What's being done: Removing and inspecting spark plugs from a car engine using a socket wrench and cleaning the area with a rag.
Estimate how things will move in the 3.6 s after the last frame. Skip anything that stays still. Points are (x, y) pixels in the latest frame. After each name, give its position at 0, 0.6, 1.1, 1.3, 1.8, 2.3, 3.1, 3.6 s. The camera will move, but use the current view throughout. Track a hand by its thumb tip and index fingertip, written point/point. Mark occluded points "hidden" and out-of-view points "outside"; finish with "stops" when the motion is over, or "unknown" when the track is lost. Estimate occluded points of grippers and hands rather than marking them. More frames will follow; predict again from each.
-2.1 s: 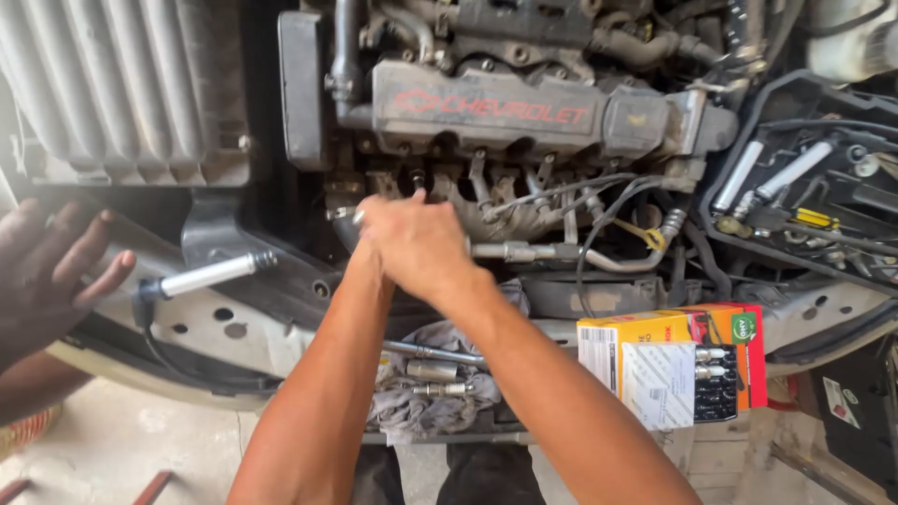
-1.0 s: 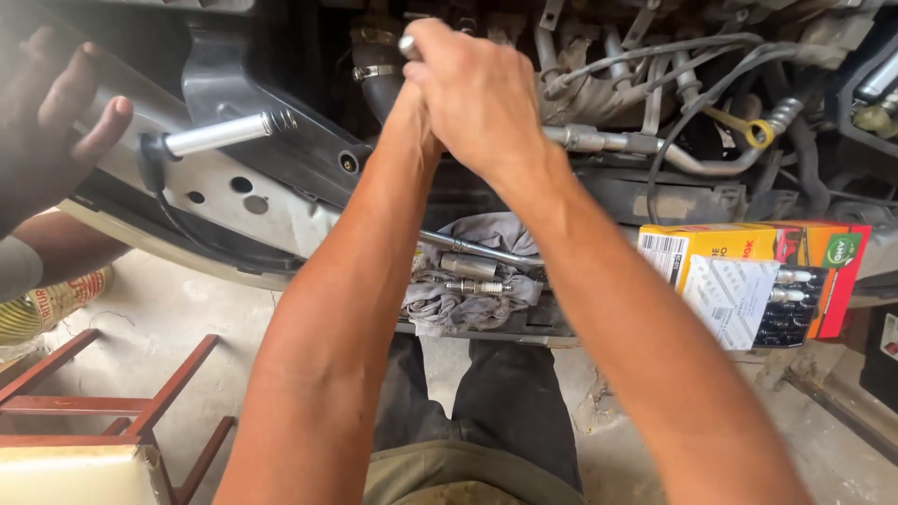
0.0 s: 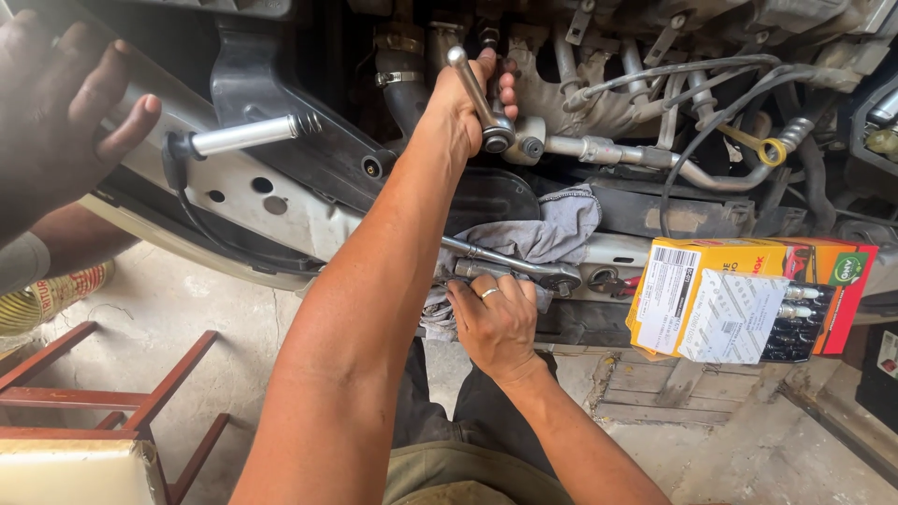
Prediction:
ratchet wrench with extension and socket: (494, 132) (493, 133) (455, 101) (493, 87) (441, 83) (452, 60) (489, 133) (441, 88)
left hand: (491, 49)/(509, 64) (490, 55)/(513, 71) (505, 60)/(509, 81) (495, 56)/(503, 80) (491, 82)/(505, 76) (486, 69)/(498, 83) (490, 59)/(499, 75) (507, 66)/(510, 83)
right hand: (454, 280)/(457, 288) (453, 292)/(459, 289) (463, 112)/(459, 85) (491, 96)/(499, 80) (465, 106)/(476, 87) (464, 82)/(475, 78) (544, 96)/(535, 91) (458, 102)/(466, 90)

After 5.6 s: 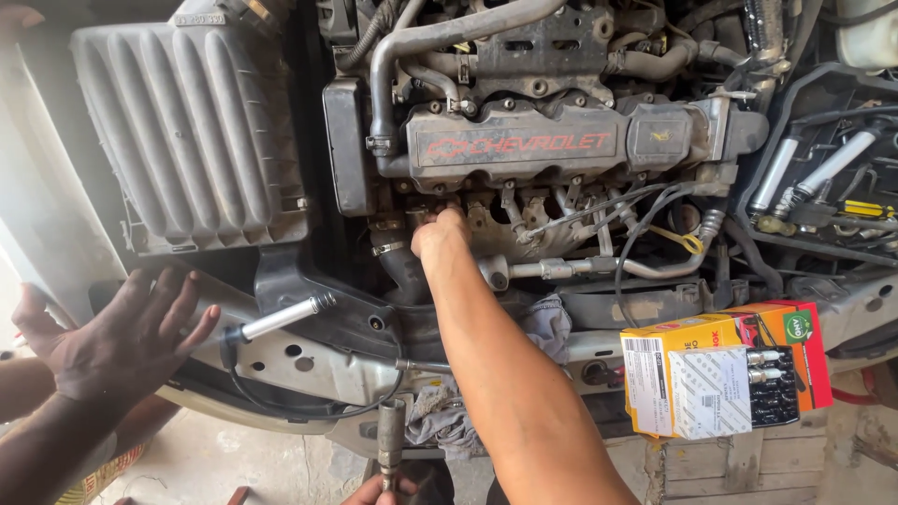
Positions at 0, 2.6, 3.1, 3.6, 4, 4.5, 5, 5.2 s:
ratchet wrench with extension and socket: (390, 470) (375, 480) (383, 479) (389, 468) outside outside outside outside
used spark plug with dark tip: hidden hidden hidden (465, 264) (548, 367) (529, 349) stops
left hand: (31, 290)/(141, 262) (156, 344)/(164, 281) (119, 326)/(159, 341) (254, 365)/(270, 354) (427, 502)/(437, 487) outside outside outside
right hand: (446, 201)/(445, 207) (443, 207)/(446, 204) (445, 209)/(447, 207) (490, 300)/(489, 306) (557, 371)/(554, 361) (561, 357)/(551, 335) outside outside

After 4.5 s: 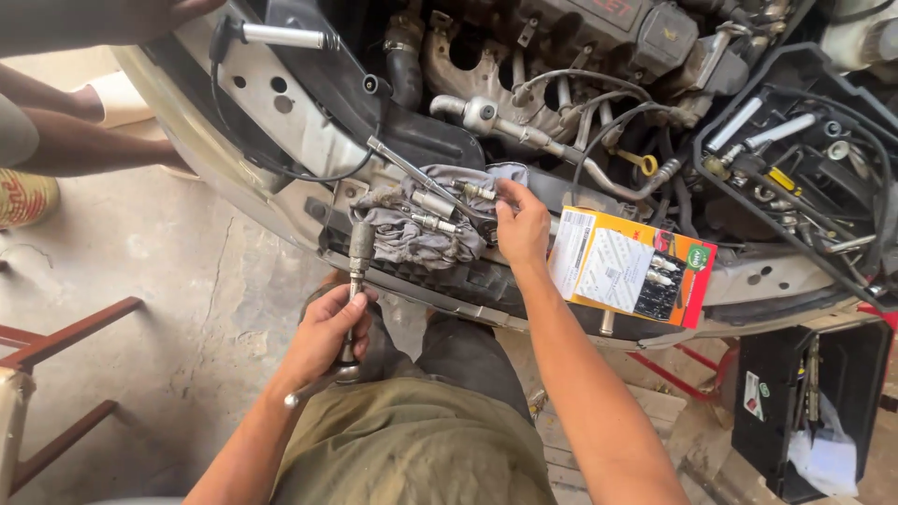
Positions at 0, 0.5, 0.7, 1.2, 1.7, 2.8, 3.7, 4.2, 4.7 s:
ratchet wrench with extension and socket: (352, 320) (336, 316) (335, 328) (443, 362) (691, 424) (481, 314) (468, 261) (470, 262) (476, 251)
left hand: (363, 294)/(375, 297) (324, 271)/(346, 286) (308, 266)/(325, 277) (439, 354)/(445, 342) (524, 389)/(527, 357) (429, 297)/(422, 284) (415, 262)/(408, 233) (385, 392)/(411, 372) (314, 354)/(345, 331)
right hand: (501, 203)/(501, 180) (408, 331)/(408, 290) (331, 394)/(375, 311) (477, 367)/(472, 349) (740, 412)/(720, 412) (509, 298)/(518, 284) (510, 254)/(529, 238) (494, 265)/(500, 252) (407, 211)/(410, 204)

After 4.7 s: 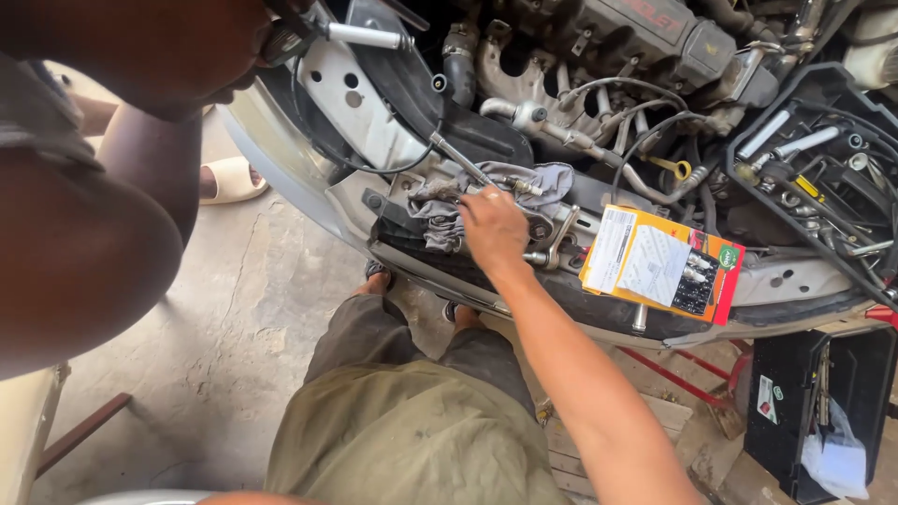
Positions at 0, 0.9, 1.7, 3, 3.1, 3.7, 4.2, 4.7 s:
used spark plug with dark tip: (522, 185) hidden (541, 195) (534, 193) (532, 192) stops
left hand: (457, 319)/(471, 303) (528, 185)/(531, 185) (517, 193)/(520, 189) (511, 199)/(522, 183) (512, 199)/(534, 168) (514, 195)/(532, 166) (513, 196)/(525, 177) (515, 194)/(516, 183)
right hand: (462, 211)/(465, 205) (555, 224)/(567, 217) (546, 206)/(551, 191) (545, 201)/(548, 188) (543, 201)/(547, 190) (553, 202)/(556, 195) (550, 199)/(550, 187) (546, 195)/(546, 186)

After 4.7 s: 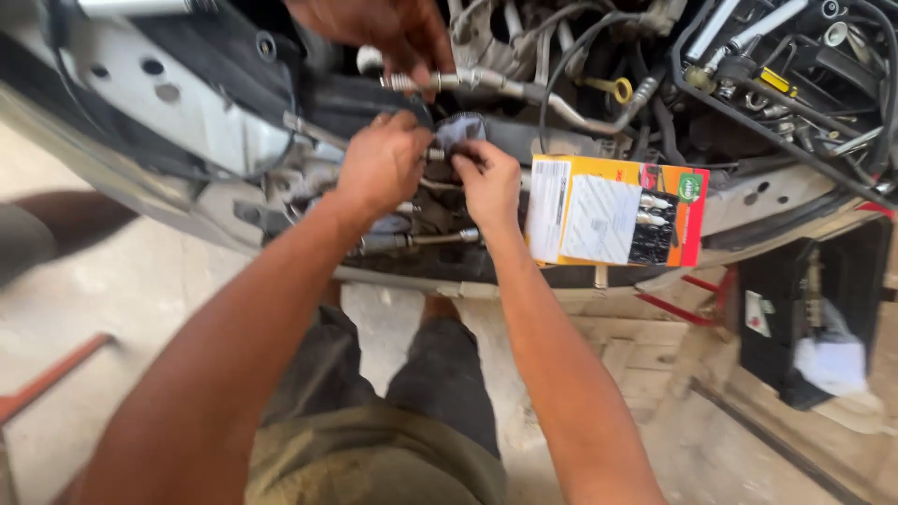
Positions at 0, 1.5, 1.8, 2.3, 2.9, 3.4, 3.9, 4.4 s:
used spark plug with dark tip: (438, 154) (466, 164) (447, 166) (422, 170) stops
left hand: (423, 165)/(421, 151) (229, 469)/(232, 441) (280, 435)/(282, 407) (278, 397)/(278, 379) (321, 395)/(333, 375) (316, 402)/(328, 380) (324, 399)/(330, 377) (315, 418)/(327, 400)
right hand: (461, 158)/(458, 147) (455, 182)/(463, 140) (464, 235)/(468, 206) (449, 353)/(449, 353) (414, 378)/(408, 390) (405, 402)/(404, 389) (415, 381)/(415, 366) (418, 346)/(417, 336)

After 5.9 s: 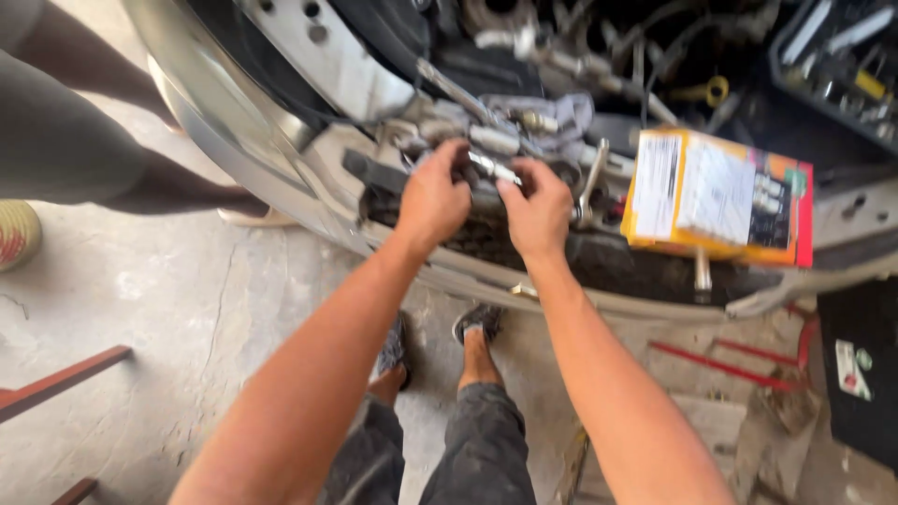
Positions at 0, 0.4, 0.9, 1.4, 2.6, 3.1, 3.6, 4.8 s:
ratchet wrench with extension and socket: (584, 208) (584, 208) (584, 208) (584, 208) (553, 192) (541, 143) (455, 89) (494, 95)
shiny silver and white spark plug: (492, 167) (511, 172) (500, 234) (473, 253) (469, 221) (441, 132) hidden hidden
left hand: (458, 184)/(468, 144) (472, 181)/(473, 151) (478, 239)/(481, 231) (450, 227)/(458, 236) (488, 214)/(478, 220) (459, 133)/(441, 109) (360, 32)/(398, 95) (477, 23)/(482, 67)
right hand: (503, 179)/(512, 164) (523, 188)/(528, 176) (511, 240)/(510, 235) (494, 273)/(499, 249) (591, 203)/(598, 187) (585, 180)/(568, 180) (476, 159)/(484, 168) (499, 152)/(495, 146)

